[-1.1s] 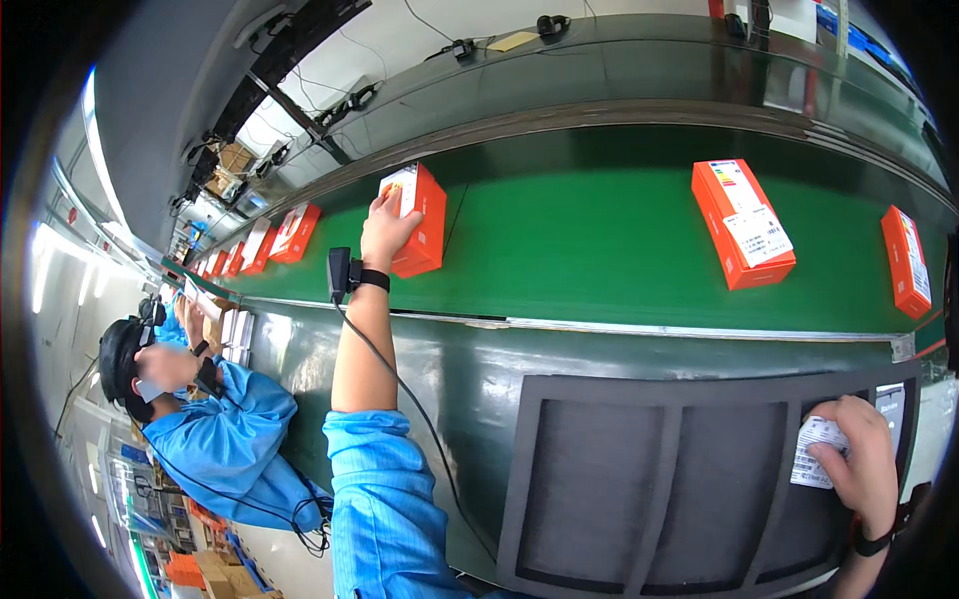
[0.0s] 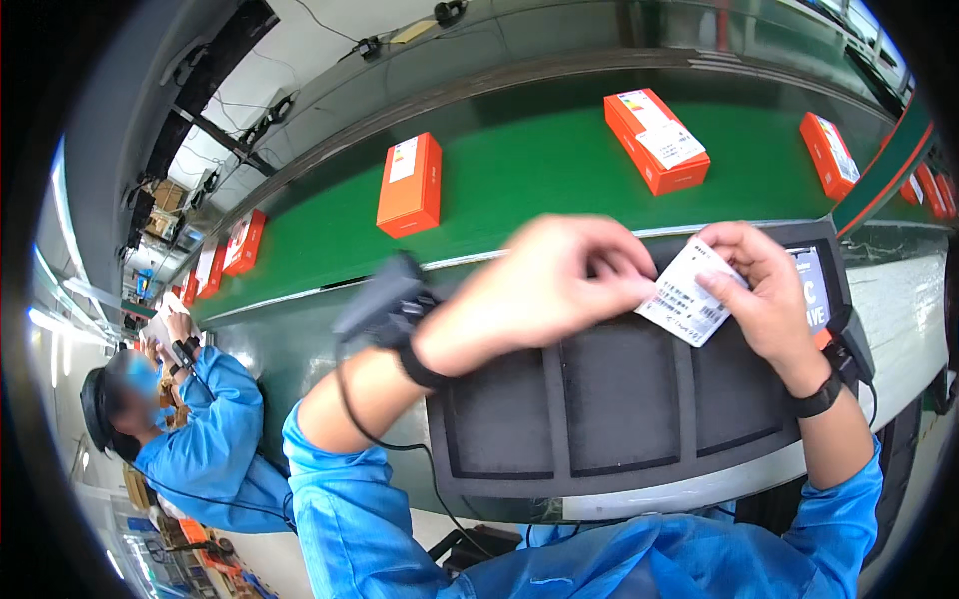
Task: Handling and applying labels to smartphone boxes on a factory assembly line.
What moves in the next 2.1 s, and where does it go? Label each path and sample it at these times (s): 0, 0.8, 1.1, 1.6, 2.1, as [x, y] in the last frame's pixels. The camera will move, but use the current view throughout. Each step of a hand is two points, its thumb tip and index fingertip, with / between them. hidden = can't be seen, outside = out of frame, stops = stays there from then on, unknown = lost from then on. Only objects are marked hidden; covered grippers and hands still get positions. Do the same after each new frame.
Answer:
white barcode label: [691, 292] [402, 178] [420, 206] stops
smartphone with gray and orange 7C WAVE cover film: [808, 295] [808, 295] [808, 295] [735, 333] [723, 329]
left hand: [643, 292]/[644, 275] [385, 190]/[387, 189] [389, 190]/[403, 166] [701, 317]/[713, 267] [654, 295]/[677, 282]
right hand: [708, 280]/[696, 245] [662, 273]/[658, 223] [745, 194]/[747, 154] [759, 353]/[776, 310] [763, 316]/[756, 308]

